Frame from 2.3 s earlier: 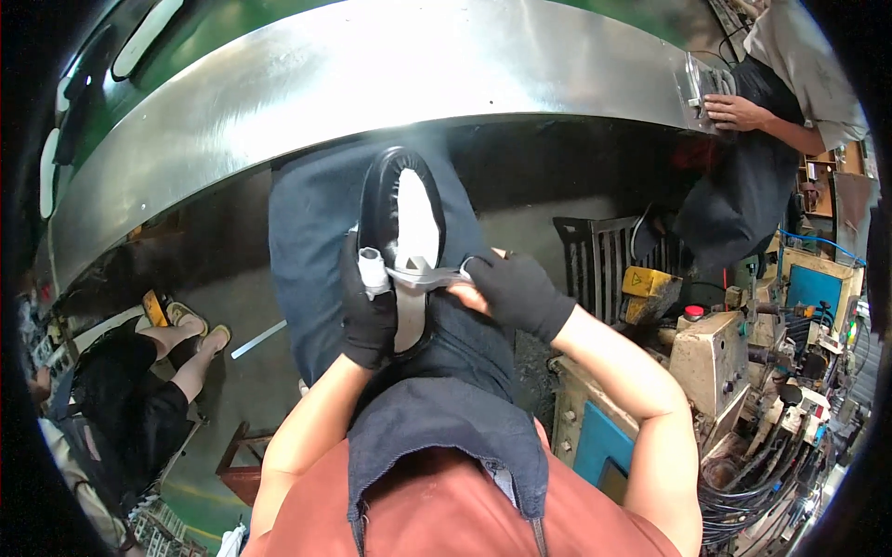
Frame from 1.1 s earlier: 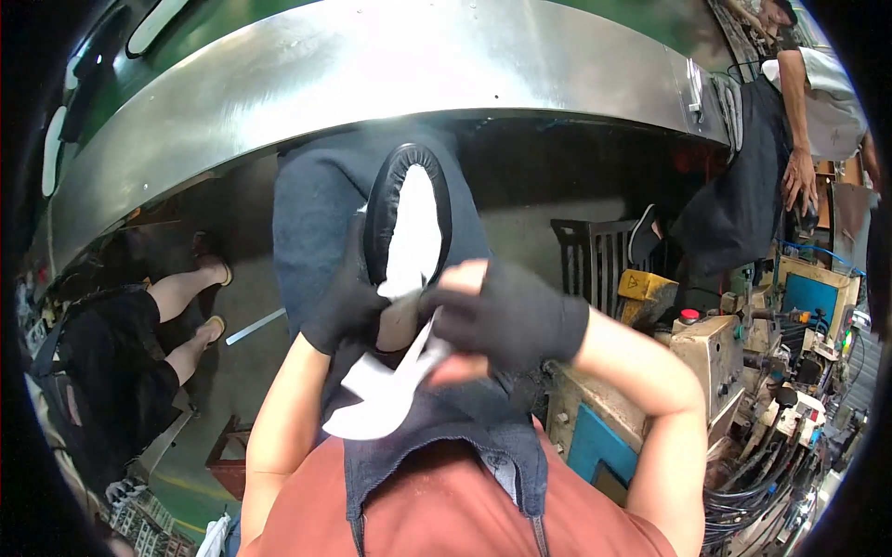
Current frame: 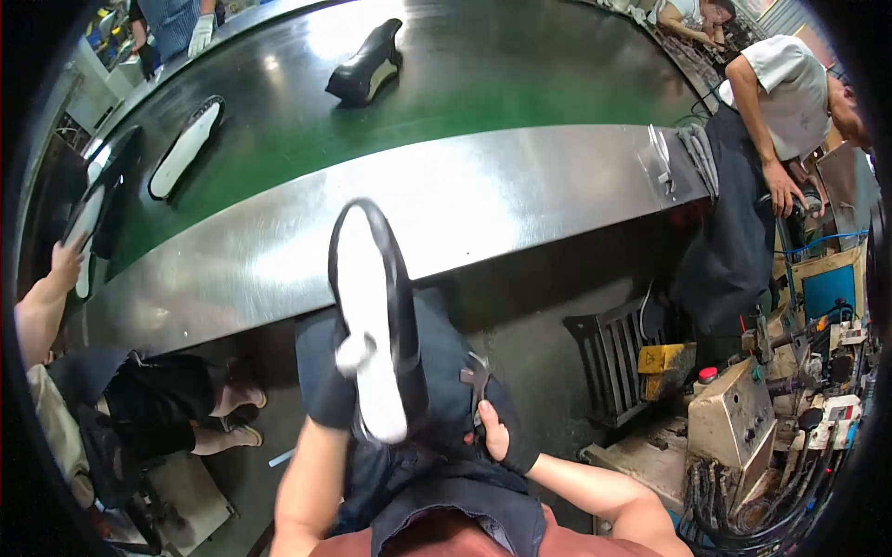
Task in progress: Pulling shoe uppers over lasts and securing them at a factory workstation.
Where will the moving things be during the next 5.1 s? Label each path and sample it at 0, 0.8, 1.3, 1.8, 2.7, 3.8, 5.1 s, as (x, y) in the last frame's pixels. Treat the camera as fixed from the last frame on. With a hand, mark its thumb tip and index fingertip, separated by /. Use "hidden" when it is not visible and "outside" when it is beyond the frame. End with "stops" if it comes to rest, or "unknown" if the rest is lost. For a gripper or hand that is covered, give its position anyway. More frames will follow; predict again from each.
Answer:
metal lasting pliers: (477, 390) (485, 391) (486, 389) (486, 388) (436, 402) hidden (414, 397)
black shoe on a last, white insole: (374, 317) (466, 52) (466, 52) (466, 52) (466, 52) (466, 52) hidden
black shoe on a last, white insole: (185, 146) (185, 146) (205, 141) (217, 151) (344, 395) (387, 468) (387, 395)
left hand: (364, 317)/(372, 299) (221, 175)/(204, 161) (218, 176)/(181, 184) (210, 207)/(206, 194) (280, 316)/(368, 318) (442, 517)/(394, 440) (409, 420)/(379, 390)
right hand: (483, 400)/(468, 390) (492, 405)/(467, 413) (488, 404)/(476, 389) (495, 401)/(467, 414) (447, 427)/(432, 422) (458, 510)/(441, 491) (433, 408)/(453, 390)

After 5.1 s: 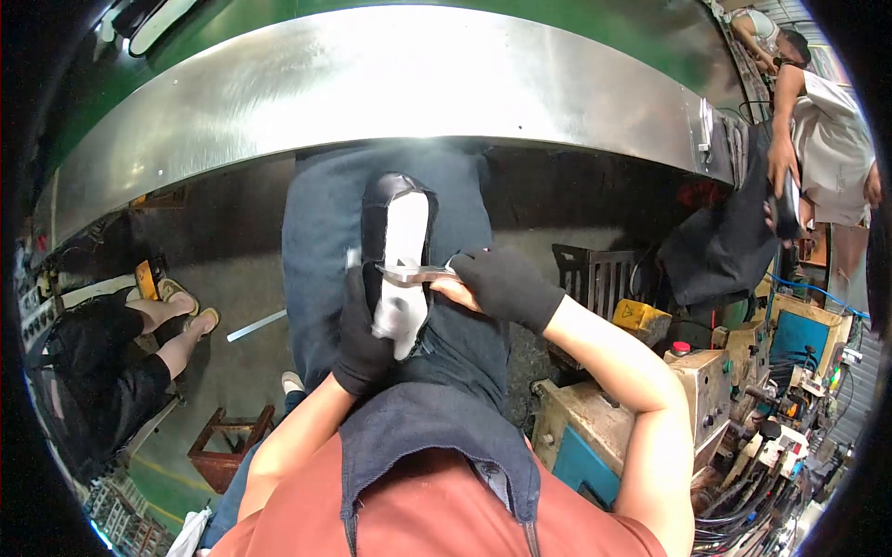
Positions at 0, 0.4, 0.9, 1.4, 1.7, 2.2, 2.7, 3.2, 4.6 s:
metal lasting pliers: (418, 273) (460, 251) (441, 333) (428, 312) (395, 404) (408, 369) (443, 337) (429, 298) (432, 279)
black shoe on a last, white insole: (400, 258) (400, 268) (398, 269) (399, 268) (406, 266) (414, 272) (422, 248) (413, 246) (423, 251)
left hand: (407, 298)/(379, 257) (395, 256)/(355, 214) (381, 319)/(396, 307) (386, 332)/(390, 309) (421, 357)/(392, 312) (393, 362)/(365, 312) (412, 296)/(370, 243) (408, 320)/(375, 275) (383, 233)/(416, 234)
right hand: (439, 288)/(462, 274) (488, 281)/(521, 271) (462, 351)/(470, 355) (435, 337)/(450, 334) (417, 409)/(439, 382) (440, 378)/(452, 361) (464, 365)/(471, 360) (450, 310)/(480, 292) (456, 304)/(478, 298)

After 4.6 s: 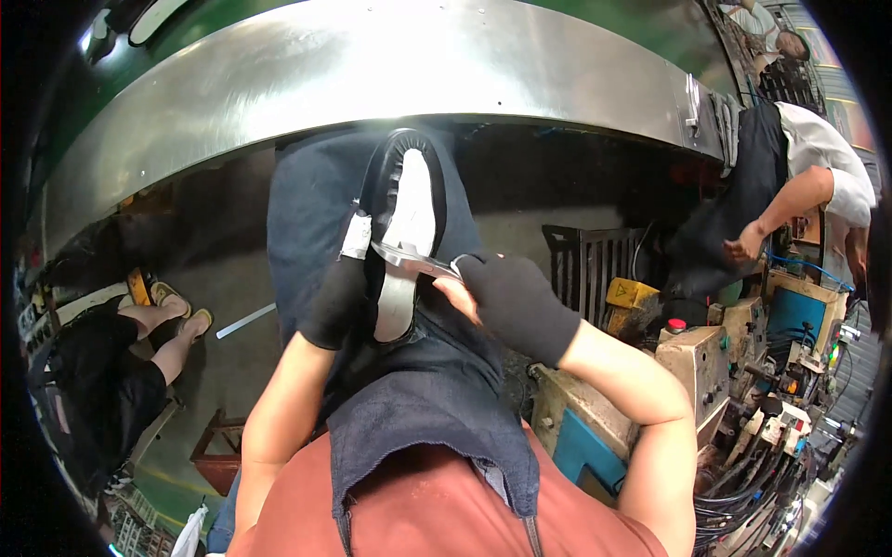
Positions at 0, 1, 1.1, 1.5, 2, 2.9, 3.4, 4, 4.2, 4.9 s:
metal lasting pliers: (415, 262) (449, 304) (437, 313) (385, 365) (456, 272) (461, 266) (132, 456) (124, 409) (117, 332) (142, 335)
black shoe on a last, white insole: (406, 234) (411, 239) (409, 239) (412, 236) (391, 252) outside stops
left hand: (364, 218)/(398, 217) (401, 239)/(373, 208) (407, 242)/(379, 209) (419, 294)/(384, 213) (396, 306)/(359, 225) (345, 202)/(343, 178) (352, 196)/(344, 169) (182, 58)/(185, 35) (163, 18)/(135, 19) outside/(212, 4)
right hand: (441, 286)/(464, 279) (471, 334)/(484, 328) (464, 343)/(481, 330) (424, 333)/(451, 305) (460, 293)/(454, 317) (470, 282)/(444, 277) (279, 485)/(300, 521) (275, 453)/(290, 486) (252, 410)/(264, 446) (248, 399)/(259, 429)

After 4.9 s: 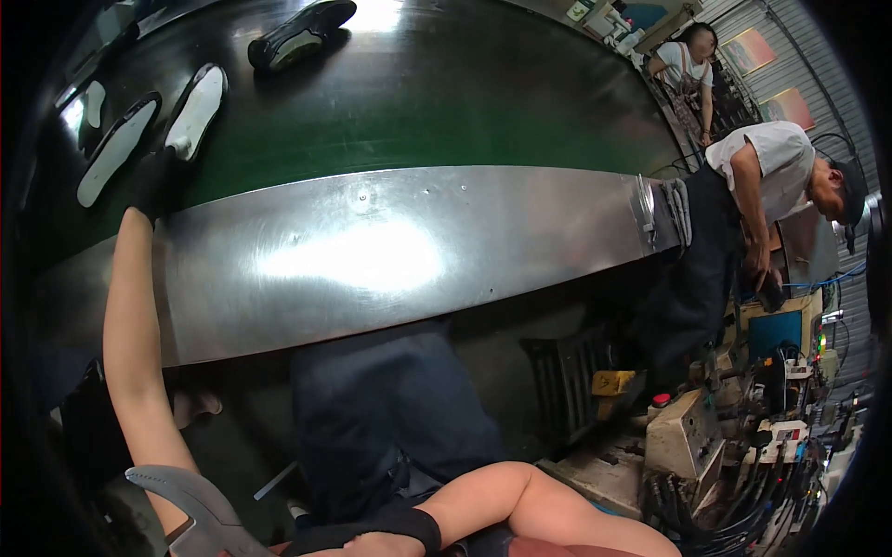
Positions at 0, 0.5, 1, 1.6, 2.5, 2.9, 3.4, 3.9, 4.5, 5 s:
metal lasting pliers: (202, 515) outside (480, 442) (402, 424) (426, 477) (434, 493) (432, 447) (439, 452) (450, 458) (448, 433)
black shoe on a last, white insole: (195, 114) (331, 442) (399, 454) (401, 434) (438, 499) (402, 448) (401, 431) (436, 504) (398, 440) (408, 412)
left hand: (187, 137)/(191, 145) (195, 353)/(219, 324) (329, 377)/(384, 360) (374, 402)/(411, 385) outside/(418, 470) (432, 480)/(421, 424) (401, 413)/(410, 387) (459, 551)/(433, 467) (361, 419)/(394, 388) (423, 454)/(370, 420)
right hand: outside outside (488, 481)/(468, 479) (408, 450)/(408, 459) (480, 545)/(453, 526) (455, 509)/(447, 500) (435, 474)/(430, 479) (473, 539)/(463, 518) (468, 484)/(460, 489) (462, 449)/(472, 439)

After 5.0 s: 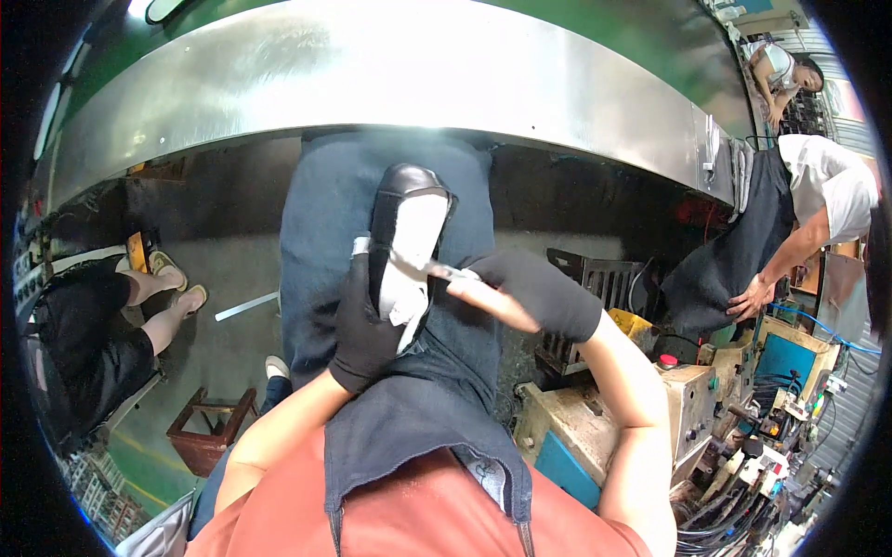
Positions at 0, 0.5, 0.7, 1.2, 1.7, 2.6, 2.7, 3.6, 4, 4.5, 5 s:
metal lasting pliers: (443, 272) (441, 281) (452, 240) (437, 305) (412, 303) (457, 290) (486, 307) (430, 304) (458, 311) (409, 315) (431, 276)
black shoe on a last, white insole: (408, 251) (417, 248) (400, 250) (400, 256) (397, 251) (395, 270) (339, 294) (414, 236) (448, 250) (408, 249) (421, 246)
left hand: (409, 301)/(362, 241) (392, 242)/(382, 215) (389, 241)/(368, 202) (369, 301)/(386, 286) (396, 319)/(393, 287) (350, 355)/(339, 276) (302, 332)/(292, 238) (403, 315)/(373, 265) (422, 291)/(403, 247) (386, 260)/(390, 236) (398, 259)/(397, 236)
right hand: (453, 292)/(469, 292) (455, 285)/(468, 306) (472, 276)/(502, 267) (452, 330)/(459, 337) (427, 326)/(445, 323) (476, 320)/(491, 319) (496, 335)/(512, 337) (445, 315)/(470, 295) (475, 320)/(503, 336) (430, 350)/(441, 345) (462, 315)/(484, 303)

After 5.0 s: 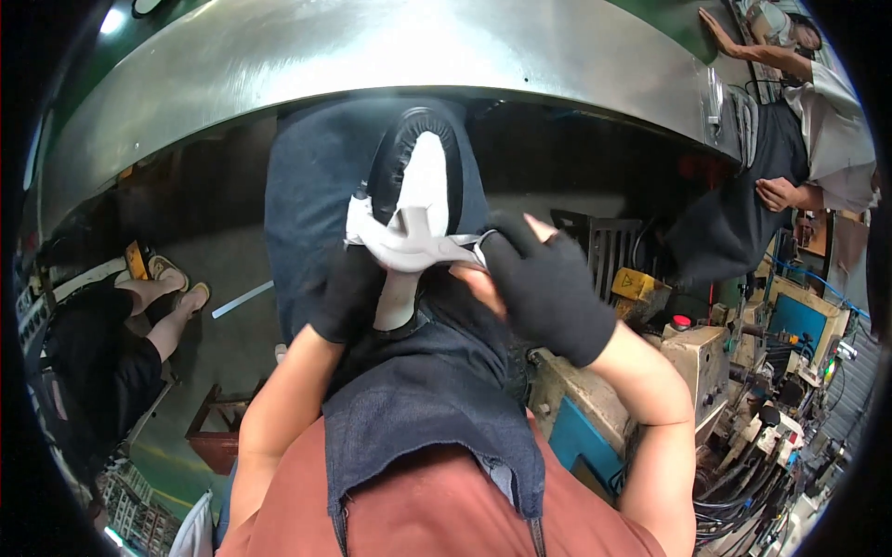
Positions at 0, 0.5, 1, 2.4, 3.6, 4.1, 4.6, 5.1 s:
metal lasting pliers: (425, 248) (418, 285) (460, 287) (489, 245) (481, 252) (476, 250) (385, 216) (388, 235)
black shoe on a last, white insole: (414, 216) (424, 223) (418, 224) outside outside outside outside hidden
black shoe on a last, white insole: outside outside outside outside hidden (338, 204) (349, 207) (347, 211)
left hand: (391, 233)/(389, 208) (429, 275)/(381, 193) (385, 217)/(387, 195) (409, 28)/(410, 11) outside (368, 165)/(370, 125) (277, 106)/(386, 131) (309, 134)/(386, 147)
right hand: (462, 289)/(486, 274) (441, 341)/(474, 323) (479, 315)/(495, 318) (500, 261)/(460, 296) (489, 269)/(451, 287) (481, 271)/(450, 276) (413, 240)/(387, 280) (407, 272)/(407, 300)

